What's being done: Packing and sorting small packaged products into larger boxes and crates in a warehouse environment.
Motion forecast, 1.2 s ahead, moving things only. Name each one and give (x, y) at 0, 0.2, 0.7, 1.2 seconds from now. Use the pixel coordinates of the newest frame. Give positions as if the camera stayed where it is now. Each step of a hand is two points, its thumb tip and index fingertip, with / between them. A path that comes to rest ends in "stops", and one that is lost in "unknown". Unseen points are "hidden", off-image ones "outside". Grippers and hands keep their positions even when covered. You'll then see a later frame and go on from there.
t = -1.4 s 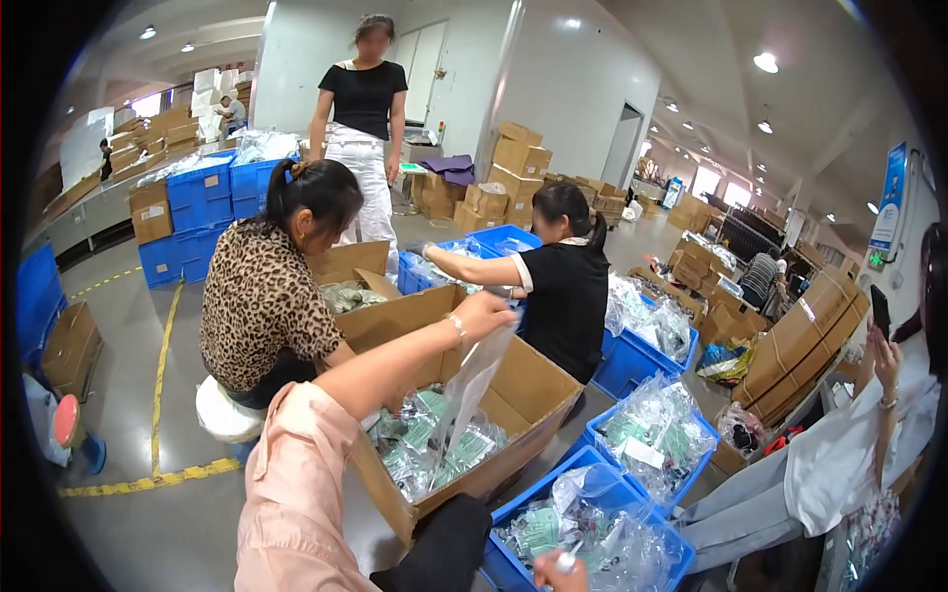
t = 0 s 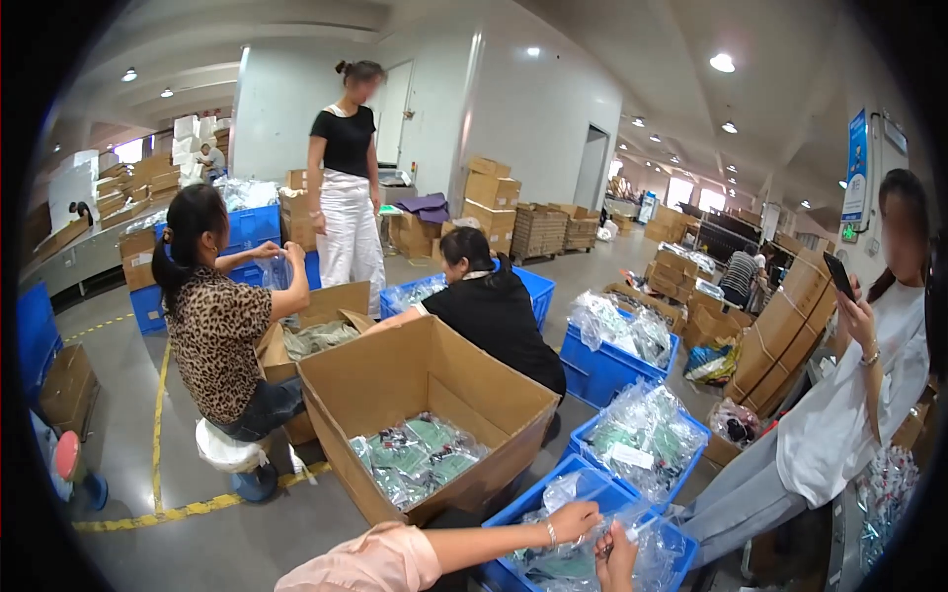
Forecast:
clear plastic bag: (619, 521) (575, 513) hidden hidden
left hand: (603, 516)/(591, 524) (572, 549)/(567, 550) outside outside
right hand: (617, 525)/(615, 535) (598, 546)/(590, 552) outside outside

